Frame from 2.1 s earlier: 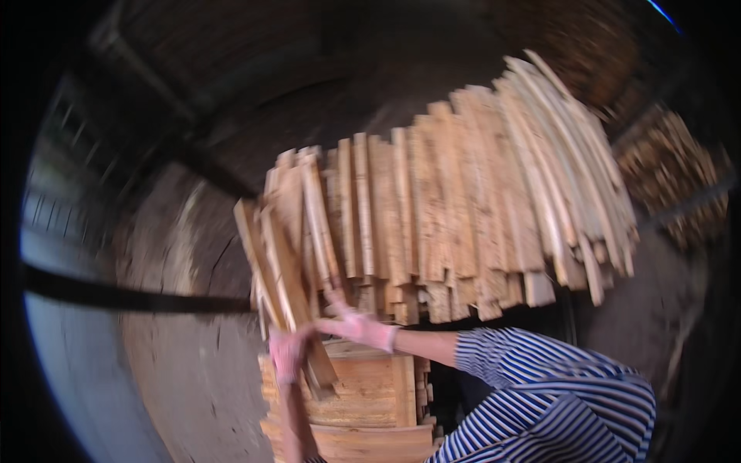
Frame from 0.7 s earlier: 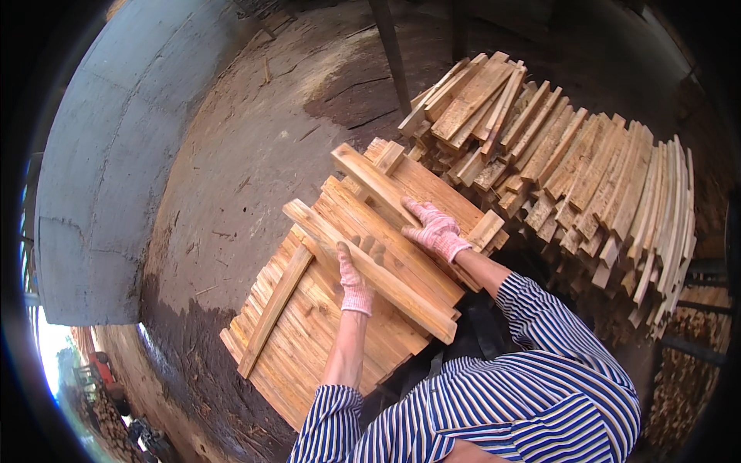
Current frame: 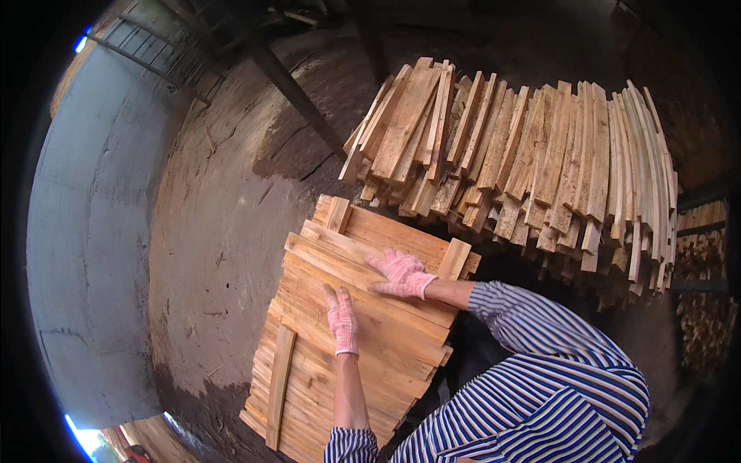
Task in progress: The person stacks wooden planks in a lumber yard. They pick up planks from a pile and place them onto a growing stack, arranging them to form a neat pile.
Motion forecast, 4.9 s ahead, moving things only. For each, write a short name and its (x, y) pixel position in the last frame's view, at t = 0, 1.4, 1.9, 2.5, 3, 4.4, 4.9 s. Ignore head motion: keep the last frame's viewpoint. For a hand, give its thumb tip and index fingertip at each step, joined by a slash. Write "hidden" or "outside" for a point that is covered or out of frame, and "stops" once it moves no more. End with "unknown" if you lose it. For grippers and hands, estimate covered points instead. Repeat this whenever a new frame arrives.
bunch of wooden planks: (405, 119) (443, 199) (292, 310) (287, 357) (373, 268) (375, 259) (375, 261)
wooden plank with a dark knot: hidden hidden hidden hidden (369, 315) (368, 302) (294, 361)
left hand: (342, 287)/(328, 284) (474, 264)/(466, 261) (299, 347)/(293, 316) (266, 386)/(270, 364) (323, 339)/(325, 325) (298, 330)/(327, 307) (270, 413)/(284, 394)
right hand: (372, 287)/(369, 256) (456, 205)/(439, 218) (369, 382)/(343, 307) (341, 399)/(335, 335) (373, 276)/(370, 253) (370, 283)/(354, 253) (290, 384)/(269, 392)

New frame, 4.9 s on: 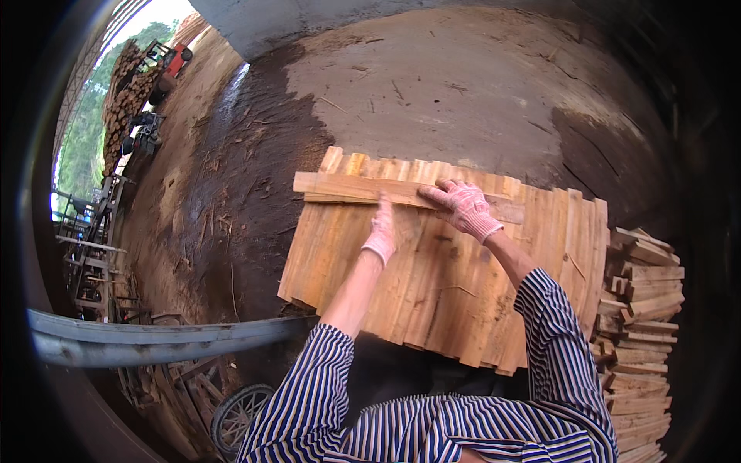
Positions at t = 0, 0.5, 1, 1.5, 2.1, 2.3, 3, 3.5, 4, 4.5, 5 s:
wooden plank with a dark knot: (403, 193) (400, 193) (409, 181) (388, 170) stops
bunch of wooden planks: hidden hidden (662, 305) (664, 313) (673, 343) (679, 342) (652, 335) (583, 205) (565, 268) (594, 285) (598, 293)
flat wooden plank: hidden hidden hidden hidden hidden hidden hidden hidden hidden (533, 295) (592, 295)
left hand: (386, 193)/(404, 202) (351, 186)/(362, 171) (348, 177)/(357, 158) (569, 241)/(580, 213) (629, 295)/(626, 276) (636, 297)/(631, 281) (616, 326)/(612, 312) (525, 245)/(525, 213) (545, 239)/(550, 236) (541, 250)/(547, 256) (609, 293)/(601, 295)
right hand: (442, 216)/(425, 191) (429, 191)/(415, 181) (446, 224)/(456, 189) (631, 304)/(642, 324) (650, 359)/(644, 347) (651, 343)/(649, 341) (604, 332)/(608, 338) (537, 300)/(577, 263) (538, 315)/(573, 290) (591, 289)/(603, 277) (561, 335)/(571, 316)

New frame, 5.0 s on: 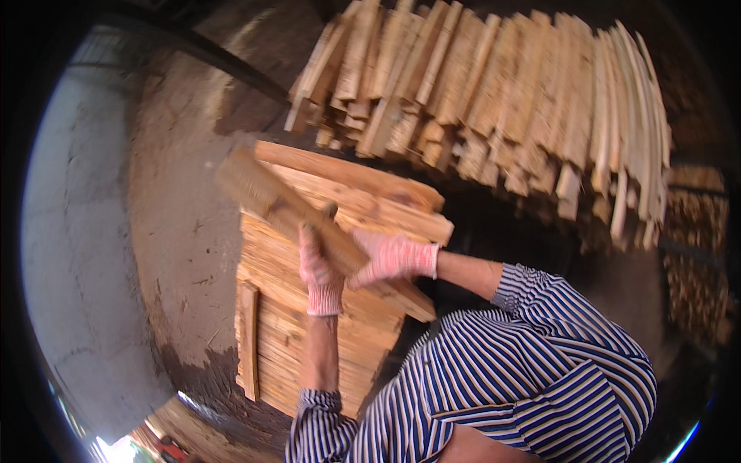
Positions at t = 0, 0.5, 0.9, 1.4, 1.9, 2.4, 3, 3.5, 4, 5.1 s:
wooden plank with a dark knot: (249, 341) (249, 341) (249, 341) (249, 341) (249, 341) (249, 341) (259, 309) (251, 309) (248, 336) (248, 336)
flat wooden plank: (318, 231) (457, 244) (461, 253) (432, 268) (423, 285) (327, 279) (278, 244) (272, 231) (273, 212) (273, 212)
bunch of narrow wooden planks: hidden hidden hidden hidden hidden hidden hidden hidden (435, 54) (446, 71)
left hand: (308, 225)/(327, 206) (361, 163)/(349, 148) (355, 165)/(345, 149) (354, 218)/(334, 189) (356, 292)/(329, 265) (280, 385)/(266, 380) (264, 364)/(238, 350) (260, 362)/(242, 349) (277, 278)/(249, 266) (437, 134)/(422, 126)
right hand: (354, 286)/(355, 236) (449, 269)/(453, 245) (446, 272)/(446, 254) (421, 288)/(420, 273) (411, 300)/(411, 288) (379, 310)/(360, 277) (282, 235)/(268, 236) (269, 234)/(256, 233) (415, 106)/(441, 88) (450, 111)/(469, 96)

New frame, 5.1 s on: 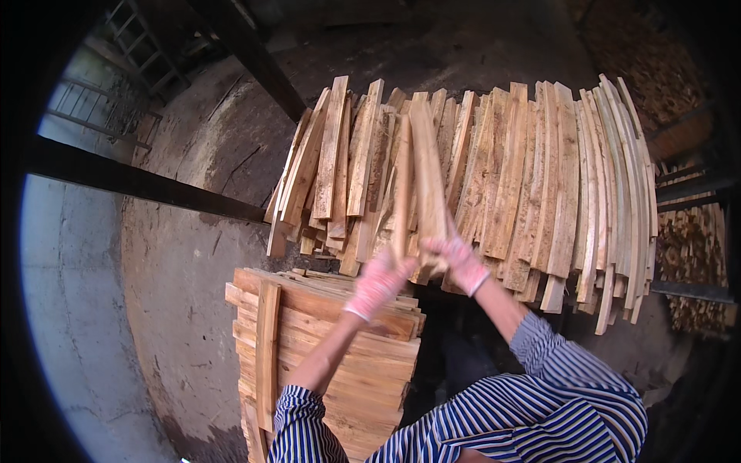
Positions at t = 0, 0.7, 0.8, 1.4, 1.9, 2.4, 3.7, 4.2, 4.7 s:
bunch of narrow wooden planks: (423, 185) (424, 216) (426, 212) (341, 237) (179, 360) (262, 335) (352, 336) (341, 329) (356, 348)
narrow wooden plank: (330, 147) (339, 151) (378, 158) hidden hidden hidden hidden hidden hidden
left hand: (416, 261)/(401, 249) (351, 206)/(332, 197) (401, 223)/(383, 213) (366, 395)/(349, 347) outside outside outside (344, 456)/(325, 443) (594, 309)/(586, 259)
right hand: (428, 237)/(448, 207) (444, 265)/(444, 234) (441, 264)/(451, 229) (408, 434)/(408, 368) outside outside (363, 382)/(350, 382) (391, 378)/(373, 365) (620, 250)/(641, 249)

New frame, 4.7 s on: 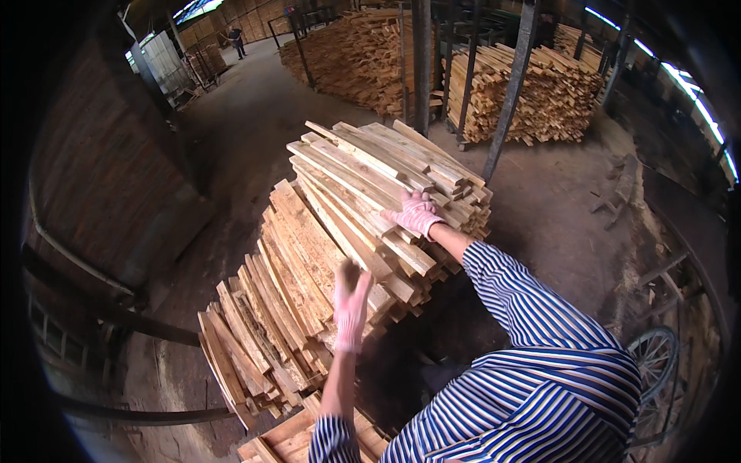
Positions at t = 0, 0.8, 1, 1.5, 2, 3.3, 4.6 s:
bunch of pale wooden planks: (347, 220) (354, 201) (333, 203) (330, 215) (358, 235) outside outside
left hand: (363, 279)/(338, 264) (355, 217)/(361, 220) (329, 220)/(339, 221) (335, 233)/(344, 234) (351, 273)/(350, 271) outside outside
right hand: (378, 216)/(402, 188) (373, 214)/(396, 206) (349, 225)/(377, 211) (342, 227)/(368, 213) (365, 245)/(363, 253) outside outside

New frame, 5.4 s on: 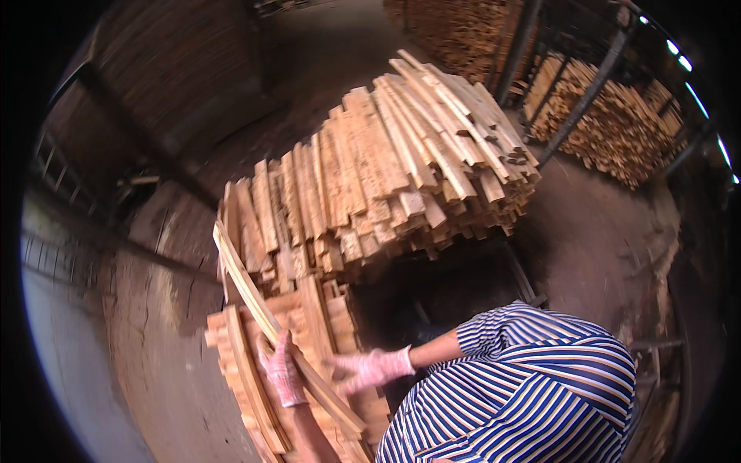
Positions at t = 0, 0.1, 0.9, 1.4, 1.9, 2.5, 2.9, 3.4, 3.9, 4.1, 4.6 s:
curved wooden plank: (278, 336) (265, 282) (410, 106) (372, 121) (310, 194) (302, 208) (280, 201) (302, 187) stops
thin pale wooden plank: hidden hidden hidden hidden hidden hidden (396, 115) (406, 111) (382, 120) (365, 136) (377, 123)
left hand: (287, 332)/(271, 326) (276, 287)/(258, 280) (371, 204)/(367, 204) (324, 259)/(310, 262) (348, 207)/(357, 220) (330, 220)/(334, 222) (300, 223)/(291, 223) (401, 179)/(364, 177) (390, 172)/(363, 177) (388, 155)/(383, 170) (386, 155)/(371, 172)
right hand: (341, 394)/(328, 361) (354, 324)/(351, 284) (450, 164)/(457, 150) (428, 193)/(428, 170) (350, 207)/(347, 206) (335, 261)/(335, 237) (407, 210)/(422, 179) (431, 176)/(435, 155) (423, 164)/(421, 160) (402, 189)/(429, 165) (438, 195)/(426, 182)

